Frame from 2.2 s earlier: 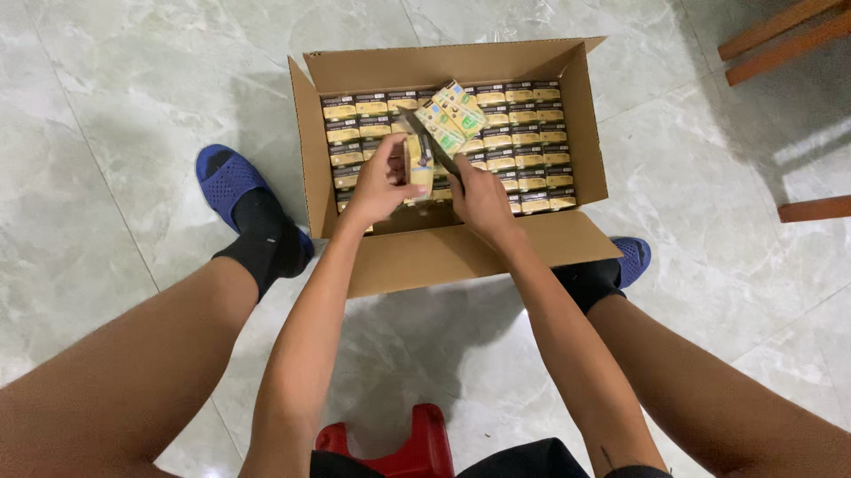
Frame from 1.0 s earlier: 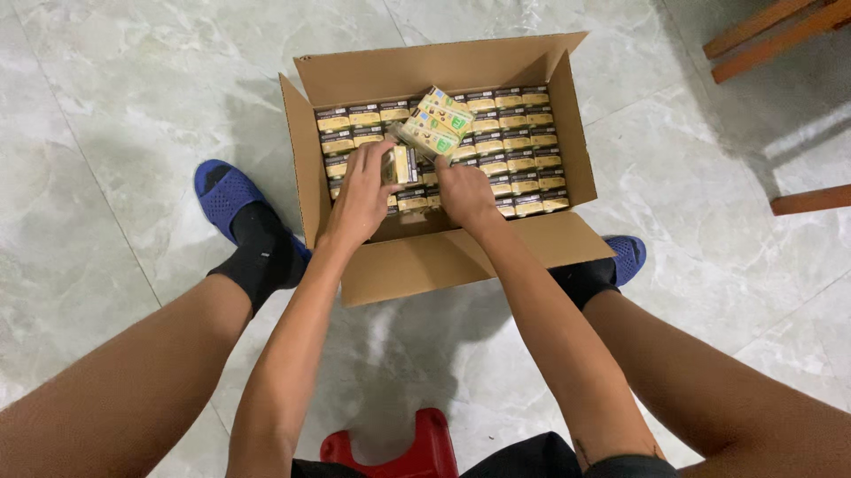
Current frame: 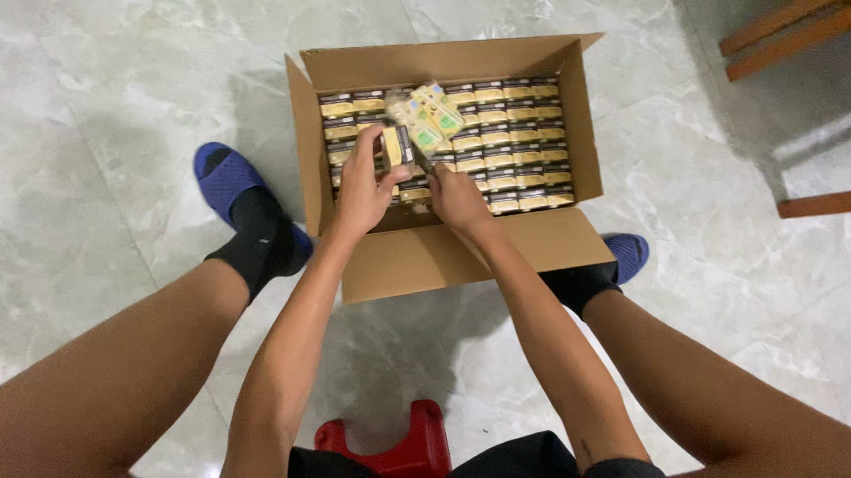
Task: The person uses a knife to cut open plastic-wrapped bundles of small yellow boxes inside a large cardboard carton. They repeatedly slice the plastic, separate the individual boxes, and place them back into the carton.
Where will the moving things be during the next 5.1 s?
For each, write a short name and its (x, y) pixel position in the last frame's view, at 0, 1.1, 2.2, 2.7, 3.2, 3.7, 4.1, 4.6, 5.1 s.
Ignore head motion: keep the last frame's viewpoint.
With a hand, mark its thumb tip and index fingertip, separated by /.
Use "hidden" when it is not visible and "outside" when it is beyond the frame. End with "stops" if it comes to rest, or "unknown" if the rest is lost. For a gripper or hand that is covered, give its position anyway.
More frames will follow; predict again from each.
black-handled knife: (424, 162) (459, 157) (494, 146) stops
single yellow drink box: (395, 149) (405, 169) (418, 165) (423, 197) (406, 156) (469, 172) (487, 166) (487, 155) (473, 155)
wrapped pair of yellow drink boxes: (429, 117) (429, 117) (429, 117) (429, 117) (429, 117) (426, 113) (461, 117) (477, 119) (459, 100)
left hand: (404, 174)/(381, 131) (402, 193)/(400, 147) (400, 150)/(411, 148) (444, 215)/(414, 182) (416, 149)/(405, 137) (449, 158)/(459, 154) (467, 160)/(466, 150) (453, 150)/(453, 150) (444, 135)/(442, 134)
right hand: (428, 178)/(433, 175) (460, 165)/(464, 160) (447, 162)/(447, 176) (439, 143)/(425, 157) (445, 148)/(427, 169) (486, 137)/(467, 142) (504, 135)/(484, 141) (471, 144)/(480, 146) (463, 155)/(468, 157)

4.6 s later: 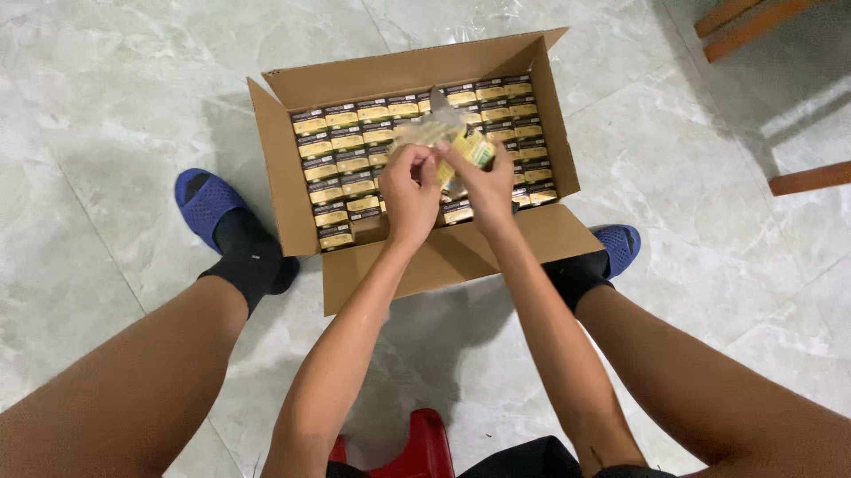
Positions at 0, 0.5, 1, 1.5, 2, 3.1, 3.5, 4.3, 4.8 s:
single yellow drink box: (467, 158) (454, 159) (473, 167) (474, 176) (448, 190) (453, 168) (449, 178) (473, 175) (469, 185)
wrapped pair of yellow drink boxes: (429, 131) (412, 114) (423, 124) (421, 127) (411, 123) (410, 113) (409, 113) (416, 115) (413, 126)
left hand: (432, 157)/(432, 156) (422, 142)/(420, 141) (441, 165)/(435, 174) (431, 175)/(427, 173) (401, 144)/(395, 145) (433, 161)/(429, 158) (419, 154)/(416, 152) (440, 187)/(437, 185) (435, 203)/(439, 198)
right hand: (449, 149)/(460, 150) (443, 160)/(449, 162) (460, 161)/(462, 158) (449, 180)/(458, 172) (439, 198)/(432, 193) (433, 183)/(457, 160) (428, 190)/(446, 169) (455, 176)/(475, 160) (449, 190)/(468, 164)

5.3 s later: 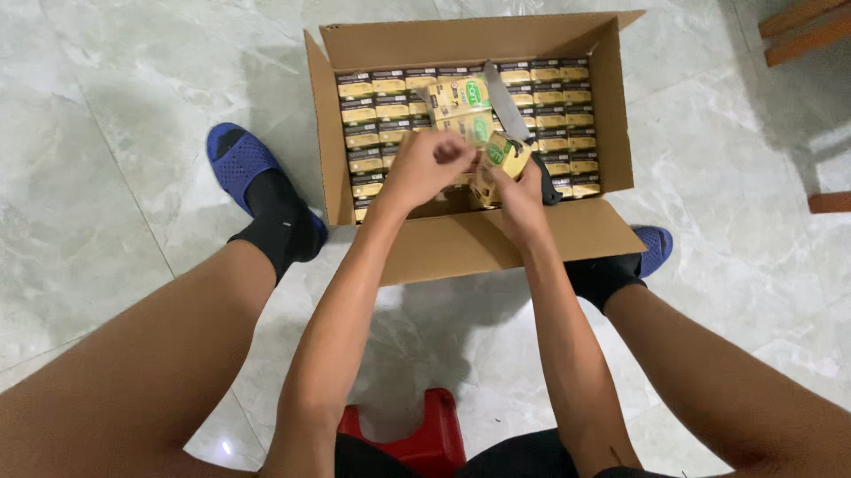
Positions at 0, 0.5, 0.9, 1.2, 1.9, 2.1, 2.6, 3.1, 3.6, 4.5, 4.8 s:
single yellow drink box: (501, 166) (500, 180) (487, 215) (503, 190) (476, 175) (468, 178) (453, 195) (489, 184) (480, 183) (483, 181) (490, 177)
wrapped pair of yellow drink boxes: (461, 110) (461, 124) (435, 132) (416, 116) stops
left hand: (470, 159)/(468, 158) (474, 166)/(481, 150) (443, 82)/(439, 86) (485, 113)/(479, 108) (455, 154)/(454, 152) (444, 150)/(443, 150) (451, 111)/(460, 110) (477, 173)/(484, 167) (467, 162)/(459, 166) (471, 154)/(459, 160) (476, 159)/(467, 163)
right hand: (487, 169)/(489, 152) (498, 147)/(487, 151) (491, 177)/(477, 181) (530, 155)/(506, 158) (472, 177)/(473, 166) (458, 185)/(461, 169) (461, 192)/(458, 176) (498, 172)/(491, 169) (479, 179)/(478, 169) (483, 169)/(501, 145) (489, 154)/(497, 141)

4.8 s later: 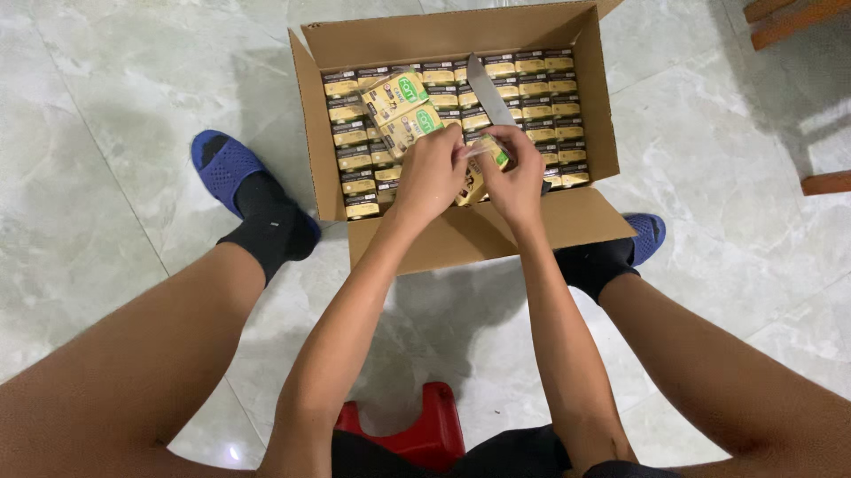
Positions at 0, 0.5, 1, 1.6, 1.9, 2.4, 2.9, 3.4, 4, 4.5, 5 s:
single yellow drink box: (480, 170) (484, 167) (488, 160) (528, 155) (500, 156) (473, 184) (466, 173) (457, 141) (467, 129) (461, 141) (457, 171)
clear plastic wrap piece: hidden hidden hidden hidden hidden hidden (440, 156) (451, 118) (459, 108) (443, 127) (436, 157)
left hand: (465, 153)/(456, 156) (481, 145)/(471, 148) (473, 127)/(481, 143) (442, 126)/(454, 139) (469, 153)/(458, 143) (453, 156)/(457, 149) (421, 123)/(435, 131) (449, 75)/(463, 87) (454, 83)/(462, 116) (446, 127)/(422, 153) (432, 154)/(430, 156)
right hand: (478, 148)/(486, 134) (476, 160)/(482, 140) (484, 142)/(493, 131) (577, 120)/(568, 144) (546, 132)/(531, 145) (474, 155)/(475, 157) (497, 136)/(461, 143) (482, 153)/(446, 176) (482, 157)/(502, 143) (448, 159)/(474, 129) (437, 185)/(472, 149)

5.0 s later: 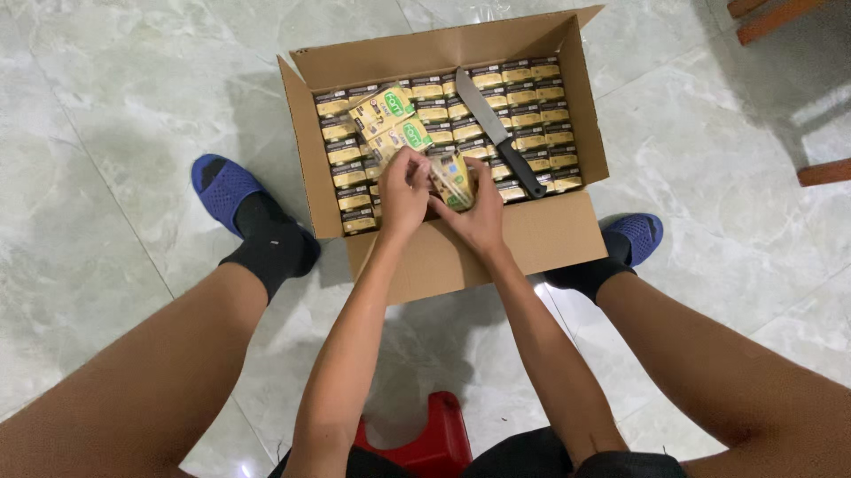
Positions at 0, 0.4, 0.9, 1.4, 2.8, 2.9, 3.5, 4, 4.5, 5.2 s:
black-handled knife: (499, 135) (499, 135) (499, 135) (499, 135) (499, 135) (499, 135) (503, 137) (505, 137) (470, 133) (456, 152)
single yellow drink box: (452, 181) (456, 184) (498, 167) (498, 172) (395, 206) (390, 206) hidden hidden (390, 210) (390, 210)
wrapped pair of yellow drink boxes: (391, 126) (391, 126) (391, 126) (391, 126) (391, 126) (391, 126) (408, 128) (414, 131) (422, 142) (431, 151)
clear plastic wrap piece: (432, 167) (433, 169) (429, 186) (345, 115) (321, 118) (321, 118) hidden hidden hidden hidden
left hand: (427, 165)/(425, 167) (433, 162)/(432, 164) (434, 165)/(434, 171) (355, 131)/(317, 72) (396, 215)/(384, 205) (396, 202)/(386, 192) (418, 171)/(381, 118) (434, 171)/(425, 174) (356, 129)/(353, 133) (444, 193)/(400, 121)
right hand: (433, 195)/(466, 159) (480, 158)/(466, 165) (538, 155)/(507, 138) (536, 155)/(499, 143) (410, 217)/(414, 219) (407, 216)/(415, 221) (516, 142)/(533, 121) (506, 158)/(527, 147) (434, 155)/(450, 157) (469, 175)/(483, 170)

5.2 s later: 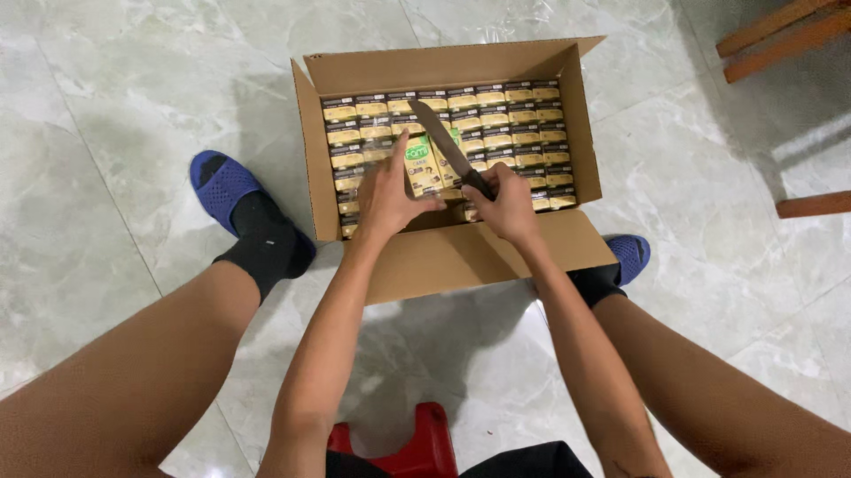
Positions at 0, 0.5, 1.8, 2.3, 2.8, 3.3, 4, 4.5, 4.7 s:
black-handled knife: (460, 163) (469, 184) (449, 169) (447, 175) (455, 175) (458, 181) (463, 180) (455, 181) (454, 181)
wrapped pair of yellow drink boxes: (432, 162) (434, 156) (419, 136) stops
left hand: (442, 204)/(403, 131) (437, 195)/(403, 137) (416, 179)/(383, 119) (415, 175)/(384, 118) (419, 172)/(387, 114) stops
right hand: (467, 188)/(481, 184) (481, 207)/(492, 205) (454, 186)/(467, 190) (453, 194)/(465, 191) (461, 192)/(475, 201) (463, 193)/(481, 205) (472, 193)/(490, 206) (462, 199)/(477, 210) (455, 197)/(471, 207)

